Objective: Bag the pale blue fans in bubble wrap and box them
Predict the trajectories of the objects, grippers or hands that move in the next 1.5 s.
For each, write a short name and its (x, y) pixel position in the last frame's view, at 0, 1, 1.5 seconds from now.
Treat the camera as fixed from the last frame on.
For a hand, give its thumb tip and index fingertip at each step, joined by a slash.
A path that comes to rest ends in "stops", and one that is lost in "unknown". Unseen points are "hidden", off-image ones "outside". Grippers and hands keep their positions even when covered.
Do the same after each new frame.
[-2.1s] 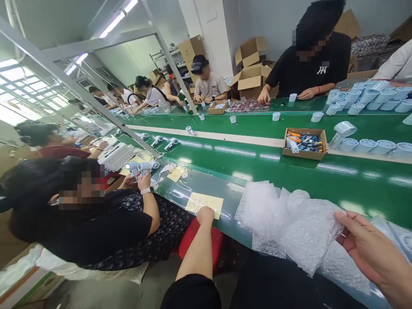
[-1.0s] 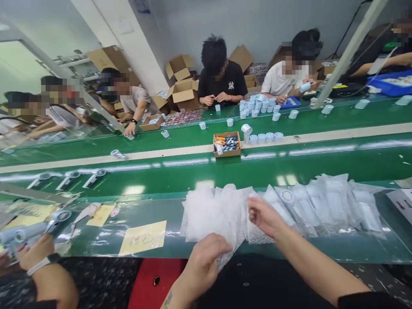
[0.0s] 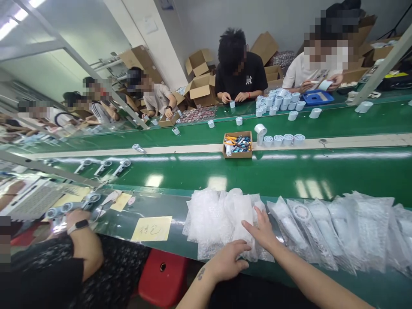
bubble wrap bag: (243, 223) (211, 218) (223, 242)
left hand: (244, 256)/(250, 245) (206, 219)/(205, 207) (215, 255)/(213, 227)
right hand: (245, 222)/(254, 208) (236, 211)/(238, 205) (239, 212)/(241, 208)

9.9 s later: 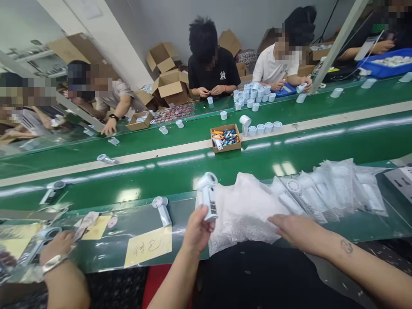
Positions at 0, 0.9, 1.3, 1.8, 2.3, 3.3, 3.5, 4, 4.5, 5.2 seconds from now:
pale blue handheld fan: (208, 196) (296, 221) (286, 212) (258, 241) (274, 247) (277, 234) (290, 247) (287, 239) (294, 242) (324, 251)
bubble wrap bag: (252, 204) (249, 197) (249, 200) (244, 208) (257, 198) (263, 195) (260, 200) (264, 195) (261, 182) (316, 249)
left hand: (207, 206)/(209, 211) (232, 187)/(226, 194) (238, 214)/(235, 213) (234, 197)/(236, 202) (236, 190)/(236, 187) (250, 205)/(246, 200) (259, 210)/(256, 206) (260, 217)/(265, 214) (265, 227)/(277, 221) (299, 236)/(293, 241)
right hand: (274, 229)/(272, 227) (301, 217)/(284, 214) (284, 209)/(273, 204) (274, 225)/(248, 224) (277, 266)/(259, 219) (281, 234)/(269, 219) (306, 252)/(269, 203) (281, 232)/(275, 216) (289, 222)/(281, 217) (371, 263)/(370, 278)

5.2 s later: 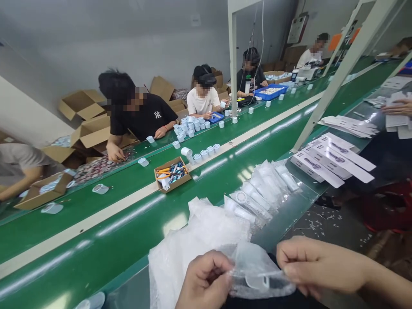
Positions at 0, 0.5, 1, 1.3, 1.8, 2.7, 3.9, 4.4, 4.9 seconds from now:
pale blue handheld fan: (252, 273) (255, 193) hidden hidden hidden hidden hidden hidden hidden
pale blue handheld fan: (91, 303) (91, 303) outside (206, 203) (237, 205) (250, 237) (245, 264) (257, 264) (280, 268)
bubble wrap bag: (252, 270) (256, 195) hidden hidden hidden hidden hidden hidden hidden
bubble wrap bag: hidden hidden hidden hidden (217, 217) (221, 230) (218, 215) (228, 226) (280, 266)
left hand: (230, 270)/(231, 277) (191, 239)/(196, 243) (111, 302)/(116, 308) (198, 211)/(207, 223) (201, 194)/(202, 196) (202, 232)/(203, 234) (212, 260)/(218, 253) (231, 253)/(236, 256) (275, 283)/(280, 294)
right hand: (277, 264)/(287, 275) (253, 201)/(256, 181) (234, 198)/(237, 196) (209, 196)/(208, 199) (234, 197)/(232, 208) (247, 222)/(243, 231) (229, 245)/(233, 238) (244, 236)/(248, 242) (276, 233)/(272, 251)

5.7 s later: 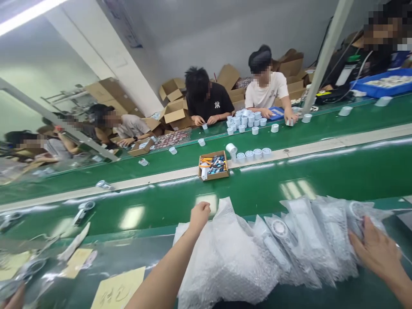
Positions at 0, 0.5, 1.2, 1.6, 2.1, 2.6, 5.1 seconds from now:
pale blue handheld fan: (360, 223) (376, 228) (376, 228) (376, 228) (376, 228) (376, 228) hidden
bubble wrap bag: (362, 227) (376, 230) (376, 230) (376, 230) (376, 230) (376, 230) hidden
bubble wrap bag: hidden (219, 202) (160, 261) (128, 307) outside (156, 308) hidden
left hand: (210, 206)/(211, 208) (215, 196)/(215, 198) (147, 266)/(146, 265) (102, 302)/(118, 283) outside/(118, 288) (124, 303)/(138, 282) (174, 276)/(179, 280)
right hand: (348, 228)/(368, 216) (327, 224)/(332, 212) (239, 247)/(236, 229) (257, 292)/(237, 263) (243, 253)/(241, 238) (239, 255)/(242, 233) (191, 281)/(196, 259)

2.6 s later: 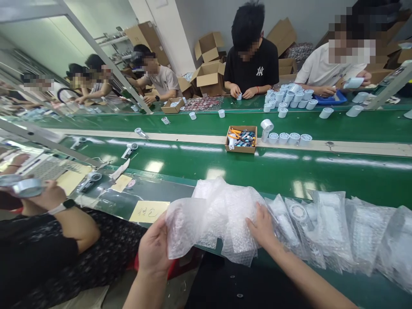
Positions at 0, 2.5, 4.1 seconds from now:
pale blue handheld fan: hidden (200, 201) (246, 263)
bubble wrap bag: (188, 225) hidden (231, 217)
left hand: (167, 213)/(175, 204) (199, 211)/(200, 216) (220, 236)/(229, 239)
right hand: (250, 217)/(256, 202) (218, 217)/(220, 205) (237, 250)/(238, 233)

